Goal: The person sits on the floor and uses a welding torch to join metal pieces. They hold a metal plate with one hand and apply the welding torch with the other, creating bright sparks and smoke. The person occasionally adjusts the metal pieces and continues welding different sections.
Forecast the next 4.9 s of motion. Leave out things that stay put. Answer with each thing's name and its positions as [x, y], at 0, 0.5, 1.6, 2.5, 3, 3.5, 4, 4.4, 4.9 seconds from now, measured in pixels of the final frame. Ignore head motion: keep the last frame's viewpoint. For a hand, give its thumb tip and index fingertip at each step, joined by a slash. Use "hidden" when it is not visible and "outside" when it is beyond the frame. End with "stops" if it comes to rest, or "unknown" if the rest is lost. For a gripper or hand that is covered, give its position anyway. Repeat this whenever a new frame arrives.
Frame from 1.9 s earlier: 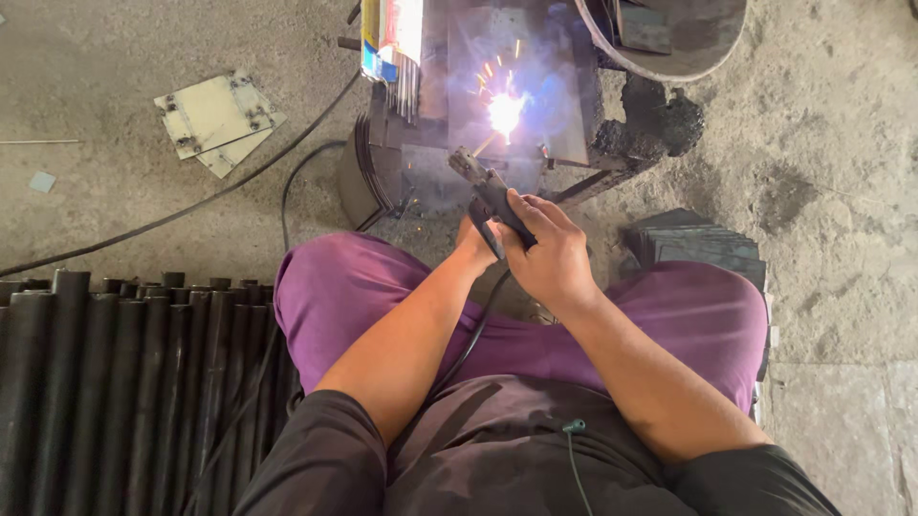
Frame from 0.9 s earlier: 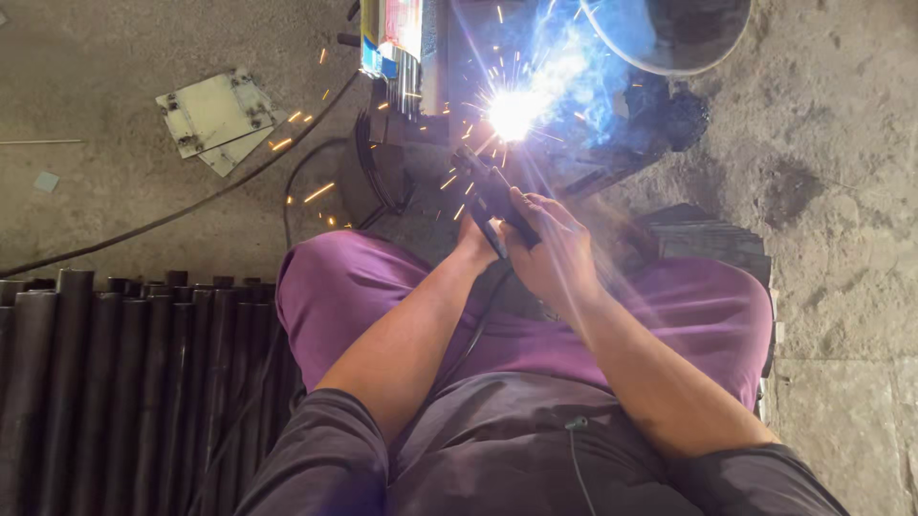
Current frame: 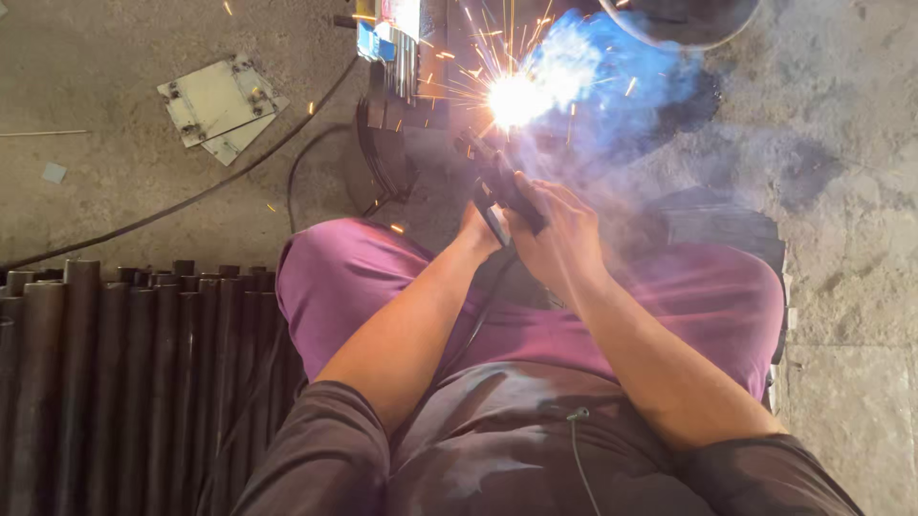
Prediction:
black welding electrode holder: [501, 182] [504, 181] [630, 161] [626, 165] [628, 162] [619, 161] [627, 163] [632, 158] [639, 156]
left hand: [497, 180]/[510, 175] [506, 196]/[510, 181] [497, 218]/[490, 189] [498, 223]/[482, 186] [499, 222]/[481, 182] [496, 221]/[481, 180] [490, 223]/[471, 184] [497, 215]/[483, 172] [491, 218]/[479, 176]
right hand: [510, 213]/[520, 173] [518, 211]/[516, 190] [598, 178]/[633, 138] [589, 192]/[640, 143] [596, 190]/[627, 151] [588, 186]/[628, 144] [597, 185]/[613, 151] [601, 183]/[635, 137] [606, 183]/[628, 143]

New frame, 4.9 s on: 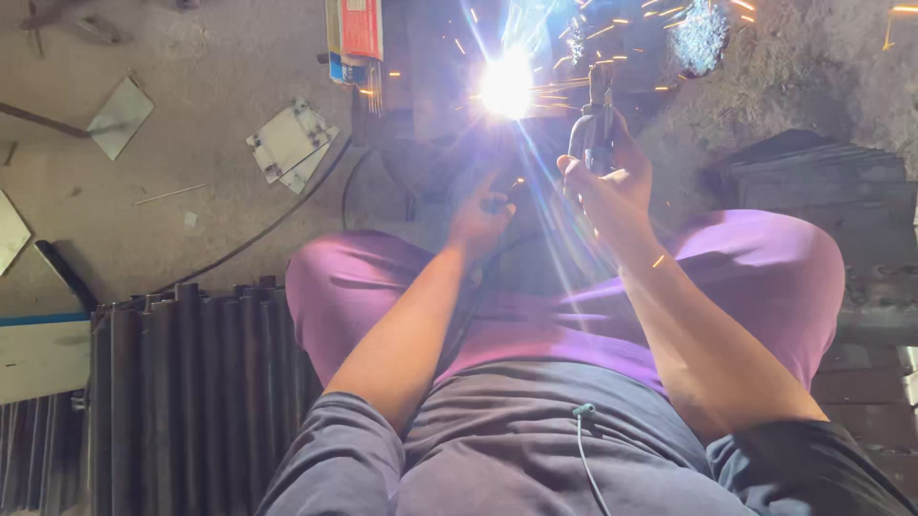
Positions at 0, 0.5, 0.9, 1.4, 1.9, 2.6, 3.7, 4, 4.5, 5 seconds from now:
black welding electrode holder: [598, 125] [595, 125] [634, 125] [654, 114] [571, 74] stops
steel plate with welded tab: [482, 62] [482, 62] [476, 62] [459, 78] [459, 69] [450, 51] stops
left hand: [508, 213]/[494, 173] [509, 209]/[492, 170] [483, 173]/[501, 169] [443, 185]/[480, 198] [399, 120]/[418, 153] [400, 165]/[408, 159] [410, 150]/[413, 149] [408, 148]/[413, 146] [406, 151]/[406, 146] [407, 153]/[405, 148]
right hand: [567, 162]/[583, 114] [561, 160]/[581, 116] [645, 111]/[626, 109] [690, 97]/[643, 108] [545, 131]/[586, 73] [549, 120]/[575, 77] [560, 114]/[581, 77] [558, 114]/[581, 73] [553, 119]/[586, 77] [549, 118]/[580, 76]

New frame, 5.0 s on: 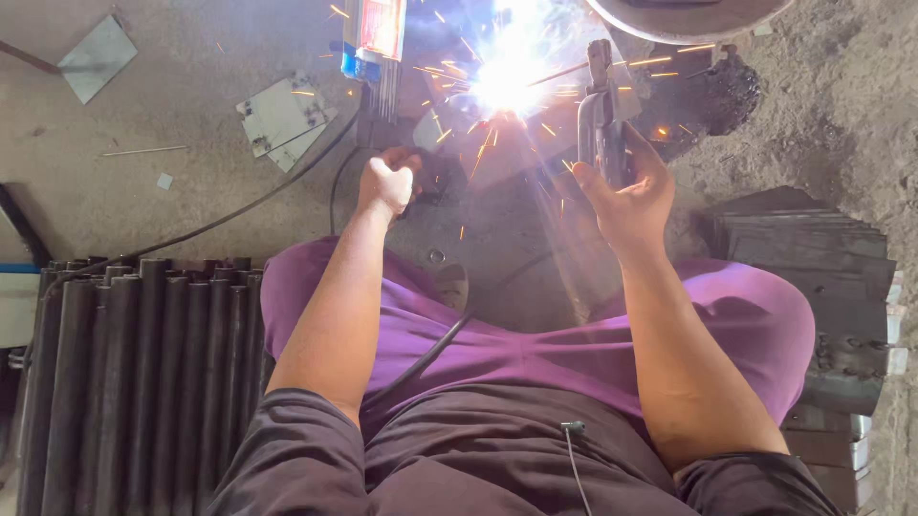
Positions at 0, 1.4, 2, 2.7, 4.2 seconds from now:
black welding electrode holder: [604, 120] [602, 120] [893, 326] [893, 355] hidden
steel plate with welded tab: [509, 106] [509, 106] [509, 106] [545, 123] outside
left hand: [413, 164]/[411, 157] [472, 222]/[449, 217] [451, 188]/[445, 196] [439, 119]/[455, 132] [452, 132]/[467, 156]
right hand: [575, 165]/[610, 126] [576, 158]/[614, 115] outside/[881, 314] [868, 335]/[866, 337] outside

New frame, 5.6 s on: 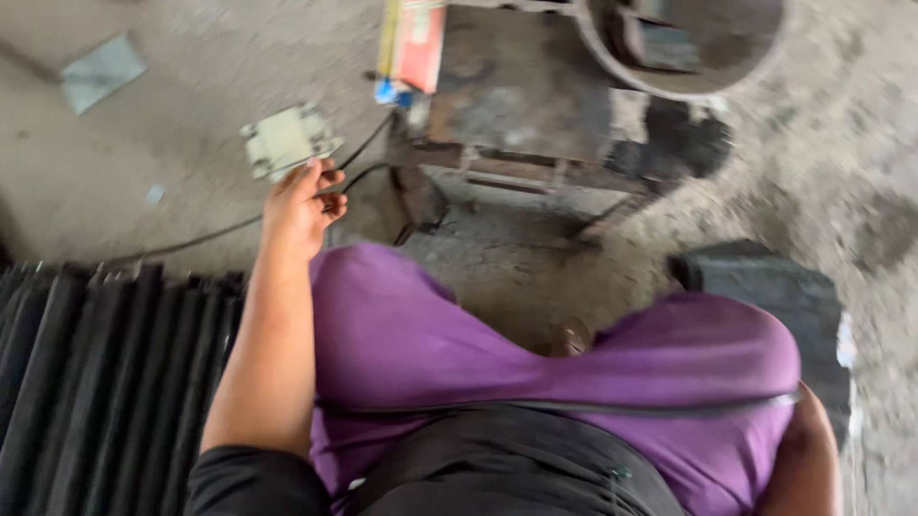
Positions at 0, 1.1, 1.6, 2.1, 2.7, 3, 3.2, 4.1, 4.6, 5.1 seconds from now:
curved rusty steel plate: hidden [377, 226] [353, 225] [262, 194] [588, 156] [595, 132] [596, 129] [586, 162] stops
small bent metal strip: hidden hidden hidden hidden [768, 4] [768, 4] [768, 4] outside [622, 247] [584, 219]
left hand: [312, 165]/[326, 167] [410, 252]/[394, 254] [364, 250]/[362, 252] [252, 237]/[255, 239] [500, 203]/[537, 185] [548, 206]/[579, 182] [550, 206]/[582, 177] [595, 224]/[586, 192] [621, 254]/[621, 256] [573, 250]/[571, 225]

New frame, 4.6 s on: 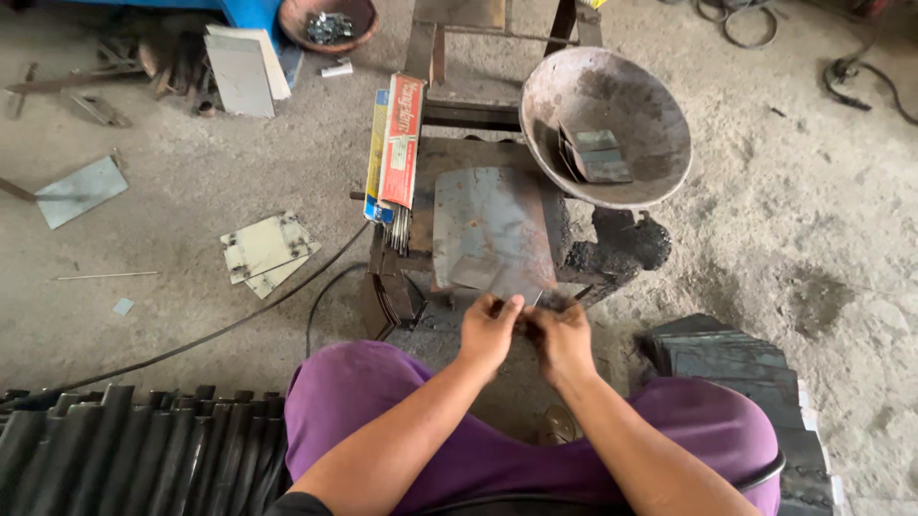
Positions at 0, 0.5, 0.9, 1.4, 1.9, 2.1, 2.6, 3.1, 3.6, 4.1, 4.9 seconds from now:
black welding electrode holder: hidden hidden hidden [888, 330] [787, 236] [779, 236] [654, 246] [625, 251] [609, 256] [649, 252] [614, 287]
small bent metal strip: [516, 291] [494, 279] [484, 272] [483, 271] [486, 270] [482, 270] stops
left hand: [515, 295]/[518, 301] [487, 303]/[486, 285] [478, 295]/[474, 279] [475, 296]/[472, 278] [479, 294]/[478, 281] [476, 294]/[470, 278] [473, 293]/[465, 276] [471, 293]/[465, 275] [471, 294]/[464, 276] [470, 293]/[467, 276] [476, 292]/[471, 280]
right hand: [532, 304]/[542, 291] [746, 356]/[764, 358] [735, 457]/[729, 453] [875, 340]/[901, 319] [807, 275]/[778, 248] [790, 257]/[742, 246] [636, 277]/[646, 248] [588, 284]/[636, 261] [584, 293]/[624, 272] [630, 281]/[666, 257] [603, 314]/[622, 281]

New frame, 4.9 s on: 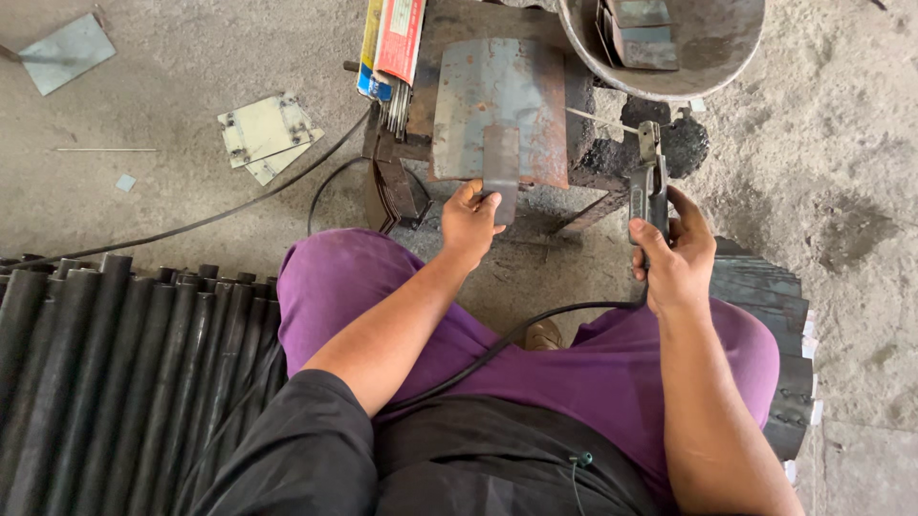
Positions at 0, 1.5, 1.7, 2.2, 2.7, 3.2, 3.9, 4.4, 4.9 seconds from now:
black welding electrode holder: [650, 193] [638, 199] [635, 199] [635, 200] [630, 200] stops
right hand: [633, 221]/[661, 189] [605, 235]/[658, 198] [603, 235]/[656, 199] [600, 235]/[654, 200] [597, 241]/[651, 199] [592, 243]/[647, 200] stops

